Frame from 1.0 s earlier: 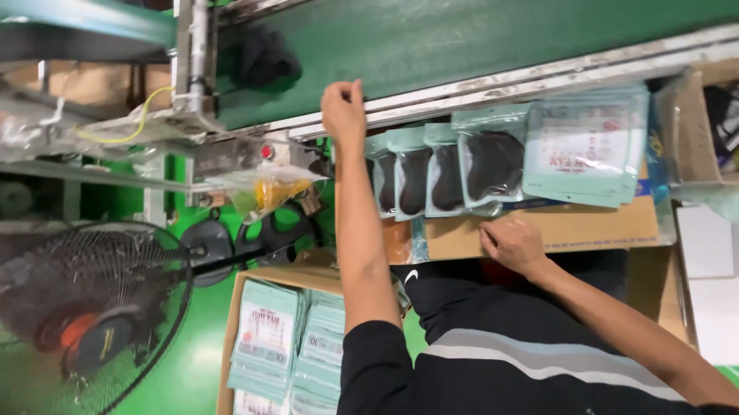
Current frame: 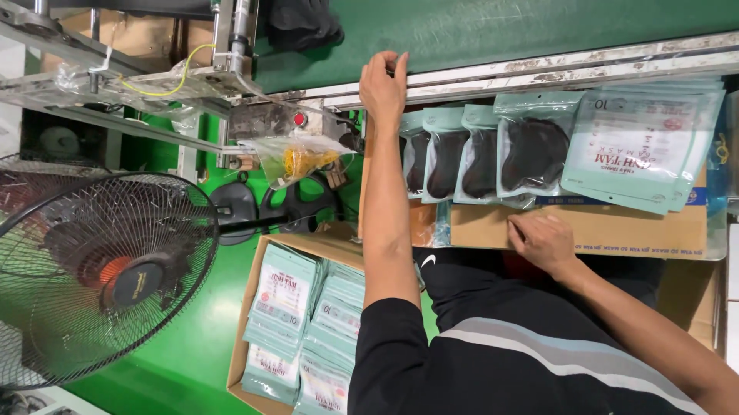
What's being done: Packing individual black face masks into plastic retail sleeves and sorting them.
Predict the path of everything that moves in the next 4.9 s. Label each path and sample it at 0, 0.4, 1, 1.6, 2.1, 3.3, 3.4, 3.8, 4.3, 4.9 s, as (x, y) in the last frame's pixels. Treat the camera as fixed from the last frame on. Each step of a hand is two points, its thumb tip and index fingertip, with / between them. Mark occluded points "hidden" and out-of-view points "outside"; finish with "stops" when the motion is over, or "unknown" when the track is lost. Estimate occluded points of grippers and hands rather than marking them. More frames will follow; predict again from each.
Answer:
stack of black face masks: (303, 23) (303, 23) outside (585, 55) (562, 23) (527, 52) (519, 88) (559, 203) (592, 224) (612, 249)
mint-green plastic retail sleeve: (629, 148) (629, 148) (629, 148) (629, 148) (629, 148) (629, 148) (629, 148) (644, 164) (619, 172) (678, 187)
left hand: (406, 56)/(394, 58) (405, 60)/(370, 25) (427, 2)/outside (516, 60)/outside (500, 6)/outside (513, 69)/(503, 53) (503, 107)/(494, 84) (537, 217)/(525, 182) (569, 220)/(572, 211) (583, 232)/(584, 211)
right hand: (511, 225)/(512, 220) (512, 229)/(514, 224) (512, 237)/(511, 230) (592, 61)/(602, 43) (583, 29)/outside (633, 129)/(650, 106) (650, 178)/(657, 168) (633, 205)/(634, 196) (649, 181)/(657, 185) (625, 229)/(644, 198)

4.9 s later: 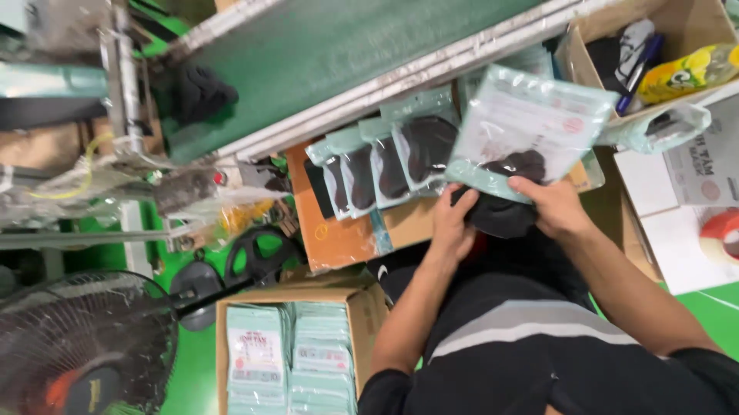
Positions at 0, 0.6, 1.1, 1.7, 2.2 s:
stack of black face masks: (505, 199) (515, 184) hidden hidden hidden
mint-green plastic retail sleeve: (529, 133) (520, 178) (509, 214) (499, 228) (502, 225)
left hand: (483, 194)/(479, 177) (473, 194)/(477, 189) (510, 229)/(502, 210) (486, 234)/(486, 225) (484, 230)/(484, 221)
right hand: (513, 180)/(518, 150) (478, 226)/(473, 215) (527, 210)/(530, 198) (514, 224)/(508, 217) (520, 223)/(512, 211)

